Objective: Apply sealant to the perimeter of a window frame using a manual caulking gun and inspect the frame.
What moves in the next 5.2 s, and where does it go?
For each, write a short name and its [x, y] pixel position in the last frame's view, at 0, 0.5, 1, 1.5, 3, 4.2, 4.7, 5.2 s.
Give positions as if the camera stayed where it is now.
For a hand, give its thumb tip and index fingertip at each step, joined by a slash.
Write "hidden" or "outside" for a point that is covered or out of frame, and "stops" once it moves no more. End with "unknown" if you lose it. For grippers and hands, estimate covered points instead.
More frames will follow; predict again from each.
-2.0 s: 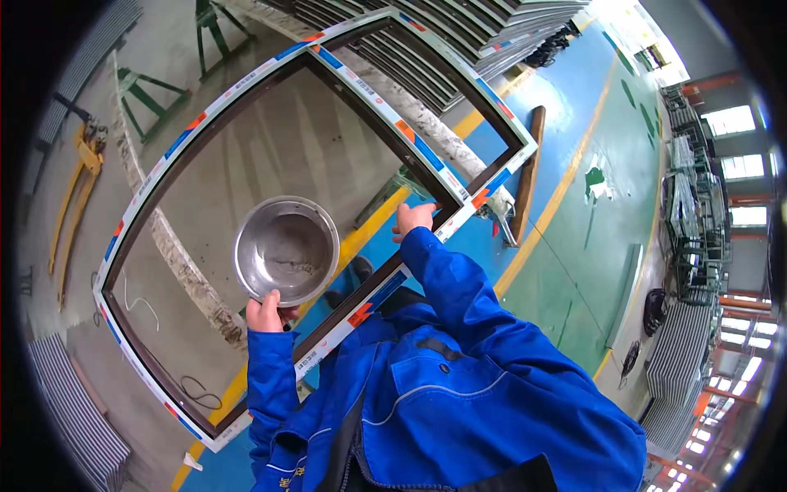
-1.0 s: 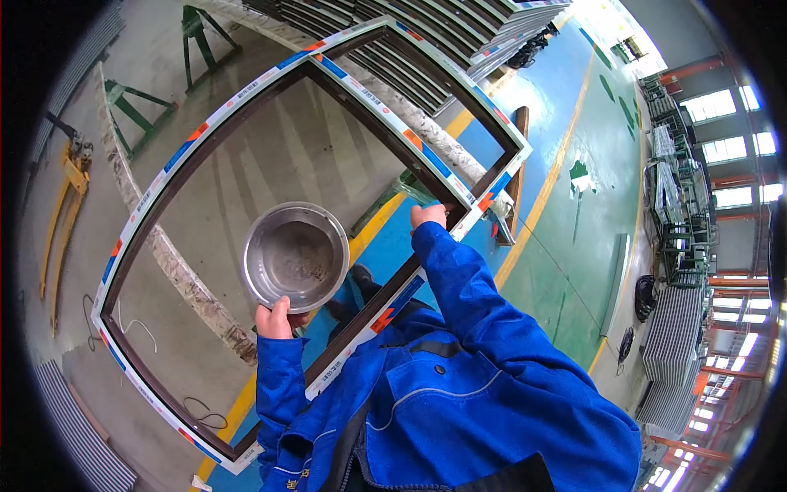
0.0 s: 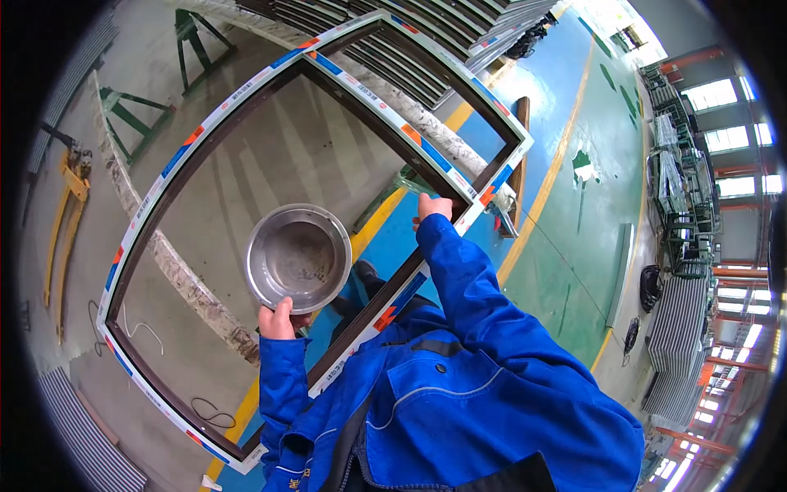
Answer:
stainless steel bowl: [298, 260] [301, 257] [301, 262] [325, 271] [401, 410] [418, 393] [425, 343] [414, 287]
left hand: [285, 298]/[291, 292] [287, 299]/[290, 290] [291, 302]/[298, 294] [349, 310]/[348, 305] [420, 408]/[407, 404] [456, 383]/[448, 379] [443, 377]/[439, 369] [442, 326]/[429, 320]
right hand: [423, 198]/[434, 205] [421, 201]/[436, 205] [381, 219]/[387, 199] [393, 253]/[346, 256] [393, 311]/[362, 335] [461, 339]/[425, 364] [501, 160]/[481, 151] [497, 208]/[469, 189]

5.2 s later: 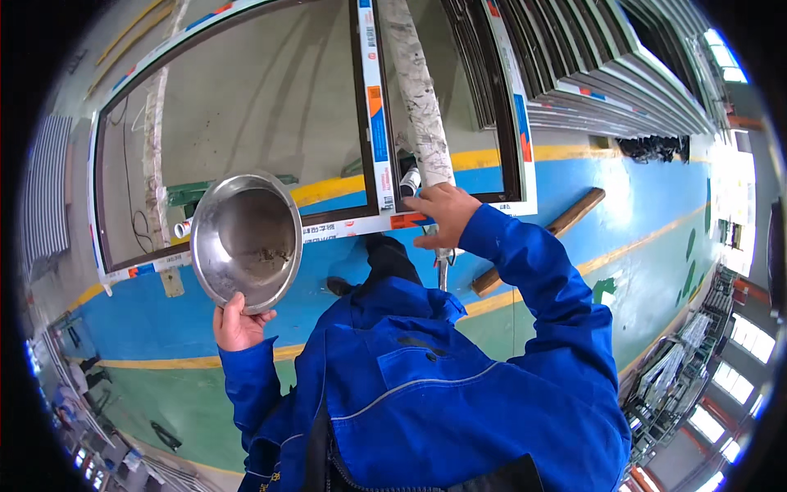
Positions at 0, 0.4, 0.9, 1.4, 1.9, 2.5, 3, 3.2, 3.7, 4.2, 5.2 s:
stainless steel bowl: [246, 242] [242, 224] [246, 219] [246, 220] [247, 223] [247, 230] [244, 230] [253, 230] [257, 227] [250, 223] [236, 245]
left hand: [234, 295]/[239, 282] [229, 281]/[232, 269] [232, 274]/[236, 263] [233, 275]/[237, 265] [231, 277]/[240, 272] [235, 284]/[238, 275] [230, 285]/[235, 273] [245, 281]/[255, 270] [260, 265]/[268, 256] [252, 260]/[263, 253] [233, 286]/[240, 274]
right hand: [423, 243]/[410, 202] [413, 241]/[402, 202] [410, 245]/[400, 204] [412, 241]/[400, 198] [410, 250]/[395, 205] [413, 248]/[393, 210] [407, 227]/[397, 205] [419, 245]/[405, 232] [412, 197]/[417, 208] [413, 181]/[422, 193] [359, 208]/[340, 179]

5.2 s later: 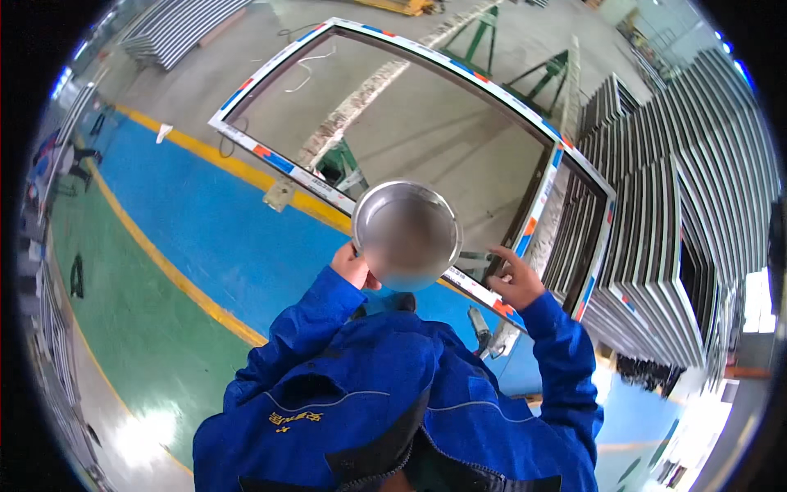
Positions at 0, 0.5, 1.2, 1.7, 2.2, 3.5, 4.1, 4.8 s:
stainless steel bowl: [406, 234] [419, 236] [454, 190] [468, 169] [468, 166] [466, 164] [453, 169] [432, 162]
left hand: [376, 254]/[381, 252] [384, 256]/[389, 251] [421, 200]/[424, 199] [451, 174]/[449, 173] [454, 172]/[451, 172] [453, 171]/[449, 173] [440, 178]/[433, 179] [412, 183]/[415, 187]
right hand: [496, 281]/[494, 257] [460, 290]/[442, 255] [548, 222]/[558, 203] [548, 174]/[547, 165] [540, 172]/[538, 162] [538, 171]/[543, 151] [552, 159]/[545, 155] [565, 155]/[562, 156]

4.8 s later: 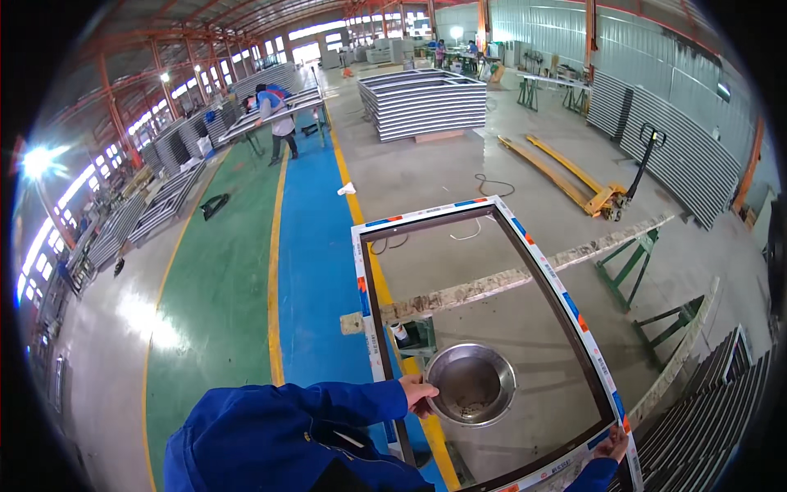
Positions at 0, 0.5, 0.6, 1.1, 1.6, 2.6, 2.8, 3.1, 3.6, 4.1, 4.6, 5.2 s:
stainless steel bowl: [470, 385] [422, 379] [412, 390] [388, 441] [413, 466] [417, 459] [417, 457] [417, 458] [418, 457] [421, 457] [419, 453] [426, 455]
left hand: [437, 390]/[441, 394] [392, 385]/[398, 385] [382, 387]/[390, 389] [358, 432]/[370, 430] [377, 454]/[387, 451] [382, 446]/[389, 443] [382, 445]/[389, 442] [383, 445]/[390, 443] [384, 444]/[390, 441] [388, 444]/[393, 440] [385, 443]/[392, 441] [394, 438]/[406, 439]
right hand: [625, 433]/[621, 434] [481, 447]/[493, 413] [428, 452]/[438, 414] outside/[392, 470] outside outside outside outside outside outside outside outside/[442, 479]

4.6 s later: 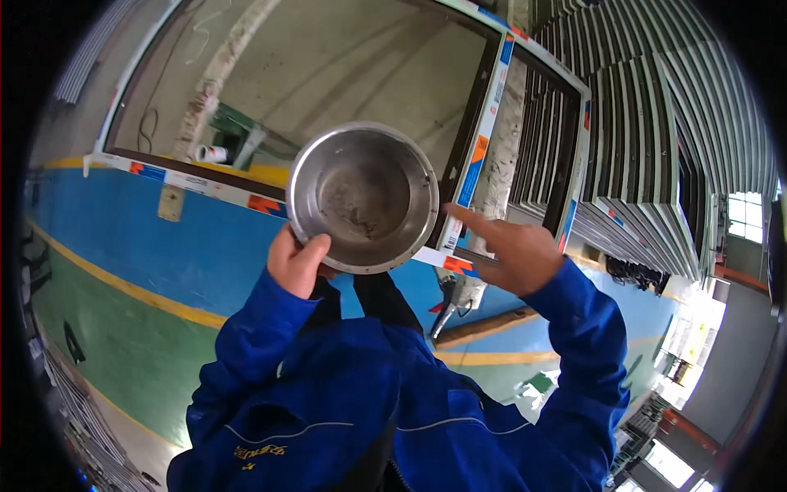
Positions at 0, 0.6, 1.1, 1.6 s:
stainless steel bowl: [363, 198] [373, 191] [394, 118] [395, 91]
left hand: [324, 234]/[326, 223] [322, 217]/[333, 204] [347, 130]/[351, 126] [359, 96]/[358, 93]
right hand: [491, 263]/[465, 207] [437, 267]/[419, 194] [544, 126]/[570, 112] [555, 109]/[572, 106]

